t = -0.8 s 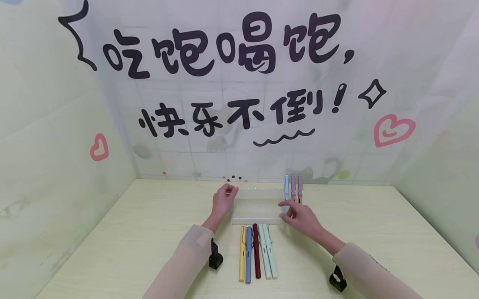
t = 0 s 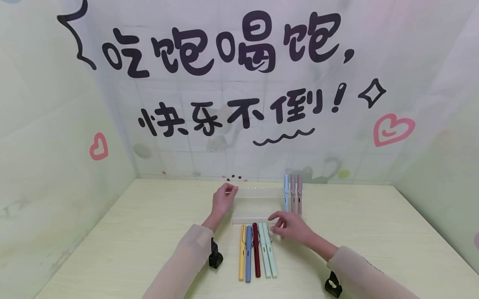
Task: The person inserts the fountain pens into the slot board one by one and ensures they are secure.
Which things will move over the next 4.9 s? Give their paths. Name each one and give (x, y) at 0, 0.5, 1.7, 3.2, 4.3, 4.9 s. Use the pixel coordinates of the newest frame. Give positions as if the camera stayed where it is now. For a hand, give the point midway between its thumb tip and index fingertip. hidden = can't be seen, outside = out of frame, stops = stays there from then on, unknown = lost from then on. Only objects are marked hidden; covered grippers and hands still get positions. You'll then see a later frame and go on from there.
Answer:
mint green fountain pen: (270, 249) (270, 249) (278, 251) (279, 240) (282, 210) (280, 197)
right hand: (263, 225) (258, 230) (261, 232) (263, 218) (271, 189) (270, 185)

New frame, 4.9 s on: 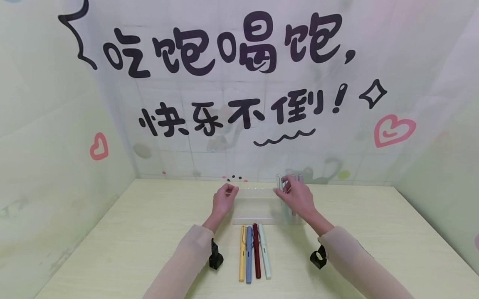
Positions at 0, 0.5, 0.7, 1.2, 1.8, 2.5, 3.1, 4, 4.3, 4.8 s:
mint green fountain pen: (281, 198) (281, 187) (281, 188) (283, 193) (283, 197) stops

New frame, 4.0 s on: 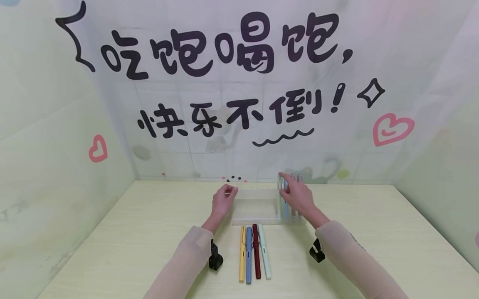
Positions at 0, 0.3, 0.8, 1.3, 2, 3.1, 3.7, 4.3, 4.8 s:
pale mint fountain pen: (264, 252) (264, 252) (264, 252) (264, 252) (264, 252) (264, 251) (269, 252) (277, 256) (273, 250)
right hand: (273, 181) (272, 181) (273, 181) (270, 197) (266, 218) (251, 230) (254, 232) (258, 234) (256, 226)

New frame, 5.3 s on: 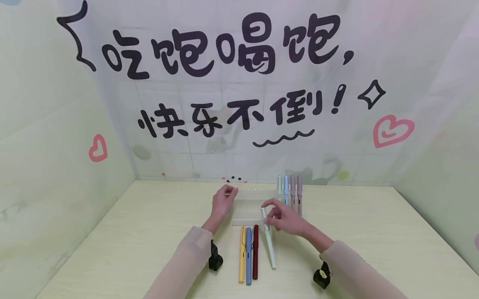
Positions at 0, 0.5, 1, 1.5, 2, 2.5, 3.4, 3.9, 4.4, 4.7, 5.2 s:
pale mint fountain pen: (269, 238) (271, 225) (272, 214) (274, 204) (276, 198) (279, 198) (274, 198) stops
right hand: (256, 214) (261, 203) (264, 192) (267, 184) (272, 178) (274, 180) (266, 182) stops

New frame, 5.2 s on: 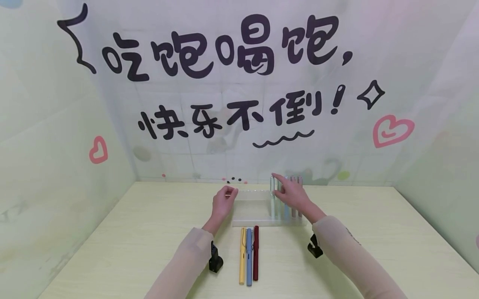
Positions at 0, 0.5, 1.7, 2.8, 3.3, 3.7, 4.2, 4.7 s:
right hand: (266, 183) (266, 186) (260, 215) (248, 230) (247, 233) (251, 237) (252, 237) (251, 231)

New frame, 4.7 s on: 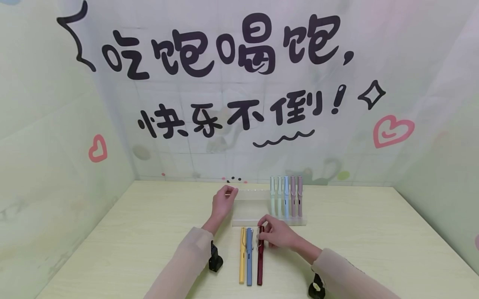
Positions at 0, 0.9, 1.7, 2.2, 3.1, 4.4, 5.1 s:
dark red fountain pen: (260, 255) (262, 246) (264, 232) (266, 222) (269, 204) (268, 197) (267, 198)
right hand: (251, 231) (253, 220) (256, 207) (259, 198) (263, 183) stops

